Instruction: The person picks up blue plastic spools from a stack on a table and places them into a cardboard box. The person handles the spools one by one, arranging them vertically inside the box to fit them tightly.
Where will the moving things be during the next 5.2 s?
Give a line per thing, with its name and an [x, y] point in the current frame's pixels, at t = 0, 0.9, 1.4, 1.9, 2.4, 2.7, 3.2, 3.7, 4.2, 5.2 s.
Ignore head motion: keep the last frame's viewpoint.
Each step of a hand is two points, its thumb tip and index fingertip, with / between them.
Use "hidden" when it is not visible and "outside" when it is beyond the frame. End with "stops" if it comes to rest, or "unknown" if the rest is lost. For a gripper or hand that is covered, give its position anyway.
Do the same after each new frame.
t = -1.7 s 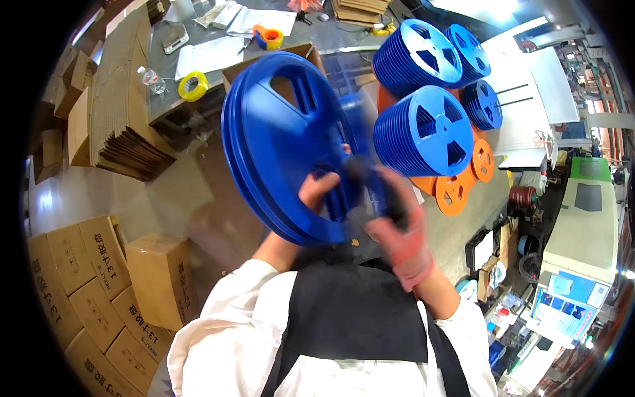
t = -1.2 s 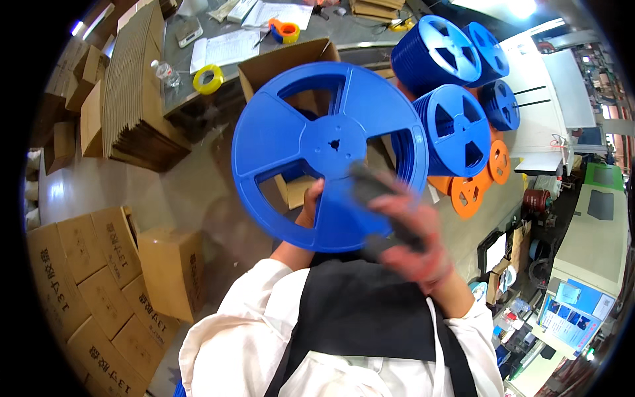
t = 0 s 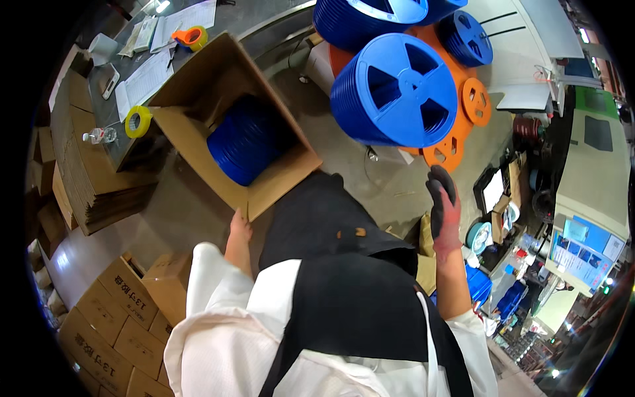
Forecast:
stack of blue plastic spools: [403, 89] [414, 90] [453, 128] [390, 183] [369, 197] [351, 212] [384, 176] [410, 154] [316, 197] [399, 151]
small bunch of blue plastic spools: hidden hidden hidden hidden hidden [207, 231] [186, 260] [176, 250] [261, 205] [154, 268]
left hand: [239, 207]/[243, 208] [273, 270]/[271, 267] [239, 234]/[235, 228] [225, 202]/[225, 185] [332, 235]/[305, 188] [246, 262]/[241, 205] [187, 293]/[211, 252] [178, 279]/[193, 231] [305, 234]/[276, 178] [162, 306]/[164, 267]
right hand: [435, 185]/[435, 168] [357, 105]/[355, 97] [468, 170]/[461, 143] [488, 255]/[479, 233] [437, 296]/[409, 245] [399, 297]/[374, 244] [473, 252]/[464, 228] [514, 258]/[509, 263] [335, 314]/[325, 248] [501, 255]/[498, 231]

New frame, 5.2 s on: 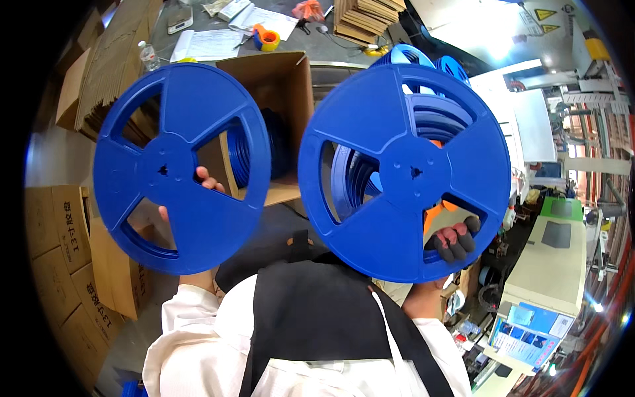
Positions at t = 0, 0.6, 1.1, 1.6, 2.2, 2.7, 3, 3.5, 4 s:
stack of blue plastic spools: [410, 173] [377, 153] [381, 170] [379, 210] [383, 218] [393, 204] [382, 186] [365, 171] [398, 187]
small bunch of blue plastic spools: [177, 169] [322, 164] [267, 167] [243, 162] [283, 145] [239, 154] [239, 154] [239, 154] hidden
left hand: [161, 208]/[196, 170] [325, 192]/[330, 172] [276, 191]/[295, 176] [232, 180]/[263, 171] [270, 146]/[283, 155] [227, 186]/[230, 189] [232, 156]/[233, 147] [337, 196]/[320, 150] [216, 182]/[263, 158]
right hand: [473, 237]/[472, 213] [338, 263]/[345, 211] [374, 240]/[370, 199] [392, 240]/[389, 221] [394, 260]/[395, 245] [427, 255]/[422, 234] [445, 245]/[437, 215] [421, 237]/[410, 205] [443, 236]/[435, 203]

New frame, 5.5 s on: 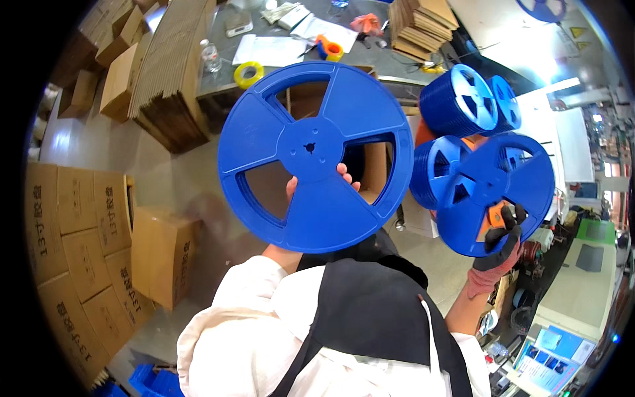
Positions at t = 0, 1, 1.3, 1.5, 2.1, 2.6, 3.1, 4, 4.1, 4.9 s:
stack of blue plastic spools: [493, 191] [457, 179] stops
pair of blue plastic spools: [314, 154] [269, 216] [291, 197] [298, 197] [305, 187] [307, 183] [297, 161] stops
row of blue plastic spools: [321, 153] [321, 153] [321, 153] [325, 146] [332, 153] [333, 151] [332, 145] [331, 151] stops
left hand: [294, 174]/[340, 165] [283, 211]/[297, 197] [307, 185]/[310, 188] [314, 183]/[312, 186] [321, 184]/[310, 183] [325, 177]/[311, 173] [319, 178]/[308, 173] [328, 159]/[323, 152] [328, 157]/[322, 152] [322, 168]/[317, 156]
right hand: [518, 224]/[512, 205] [427, 181]/[441, 165] [346, 168]/[338, 151] [306, 168]/[297, 153] [344, 178]/[338, 170] [315, 176]/[307, 167] [337, 146]/[337, 134] [336, 157]/[340, 145] [336, 154]/[340, 143] [339, 160]/[346, 147]

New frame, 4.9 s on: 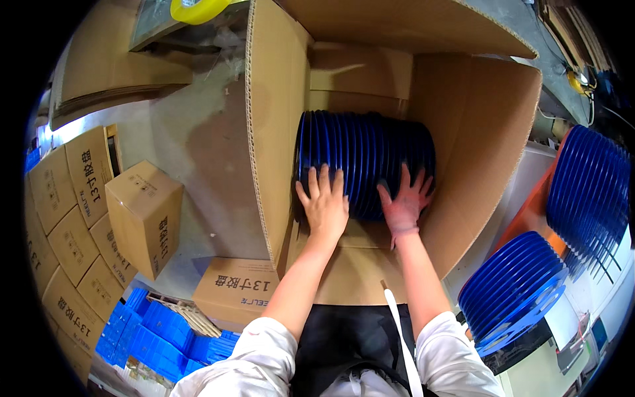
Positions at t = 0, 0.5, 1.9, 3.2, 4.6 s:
row of blue plastic spools: [367, 165] [366, 165] [368, 167] [354, 170] [354, 170]
left hand: [343, 197]/[339, 171] [350, 184]/[343, 163] [334, 212]/[325, 179] [317, 313]/[315, 288] [317, 332]/[307, 308]
right hand: [380, 186]/[402, 164] [375, 186]/[382, 160] [371, 233]/[383, 209] [455, 342]/[489, 336] [473, 232]/[463, 229]

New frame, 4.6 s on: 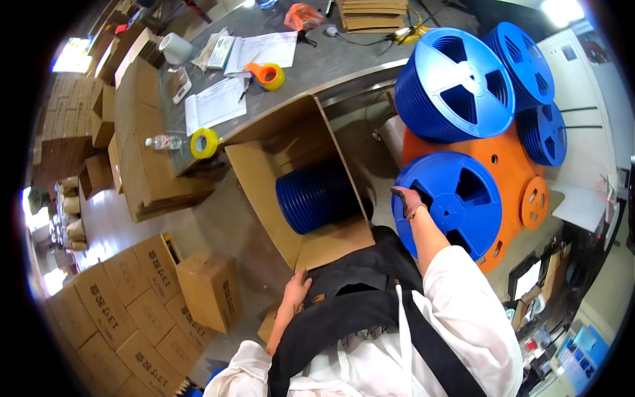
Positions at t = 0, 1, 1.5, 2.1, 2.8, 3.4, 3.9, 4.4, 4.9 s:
tall stack of blue plastic spools: [446, 209] [439, 224] [369, 236] [364, 247] [355, 254] [354, 250] [358, 265] [377, 256] [408, 228]
small bunch of blue plastic spools: hidden hidden hidden hidden hidden hidden [221, 243] [206, 263] [172, 276]
left hand: [310, 280]/[303, 269] [288, 258]/[283, 243] [235, 256]/[229, 241] [310, 300]/[301, 287] [314, 287]/[310, 283] [306, 279]/[294, 249] [233, 272]/[242, 226] [199, 280]/[222, 259] [175, 302]/[183, 268]
right hand: [393, 188]/[392, 191] [506, 295]/[489, 262] [411, 309]/[408, 294] [432, 359]/[401, 321] [421, 367]/[394, 319] [421, 356]/[384, 310] [389, 346]/[371, 294] [432, 350]/[412, 309] [471, 338]/[456, 343]

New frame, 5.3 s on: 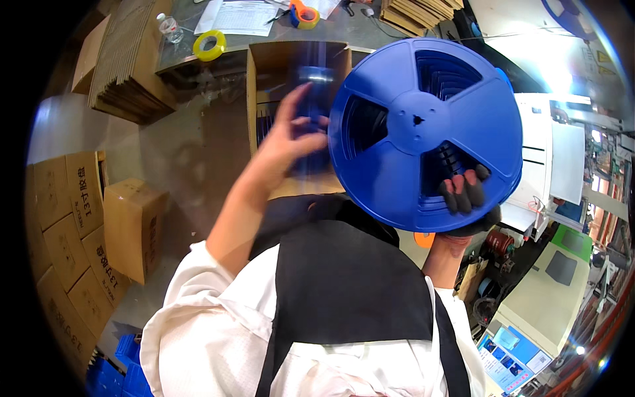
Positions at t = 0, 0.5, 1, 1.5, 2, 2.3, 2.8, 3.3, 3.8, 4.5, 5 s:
tall stack of blue plastic spools: [424, 131] [410, 152] [411, 164] [451, 156] [439, 150] [427, 146] [422, 166] [424, 177] [427, 191] [427, 198] [423, 240]
small bunch of blue plastic spools: [312, 117] [293, 108] [261, 117] [208, 124] [371, 135] [361, 138] [283, 107] [305, 100] [320, 104] [324, 101] [324, 101]
left hand: [324, 141]/[312, 101] [316, 141]/[326, 118] [234, 145]/[287, 132] [190, 154]/[243, 118] [372, 171]/[348, 116] [361, 169]/[353, 135] [264, 119]/[309, 117] [301, 109]/[325, 110] [326, 111]/[327, 114] [297, 126]/[290, 135] [306, 168]/[303, 166]
right hand: [499, 205]/[476, 167] [455, 183]/[431, 152] [480, 224]/[463, 186] [506, 222]/[502, 229] [434, 214]/[413, 183] [399, 210]/[399, 189] [458, 184]/[443, 167] [457, 207]/[447, 192] [453, 225]/[446, 215] [453, 230]/[444, 221] [441, 279]/[436, 266]

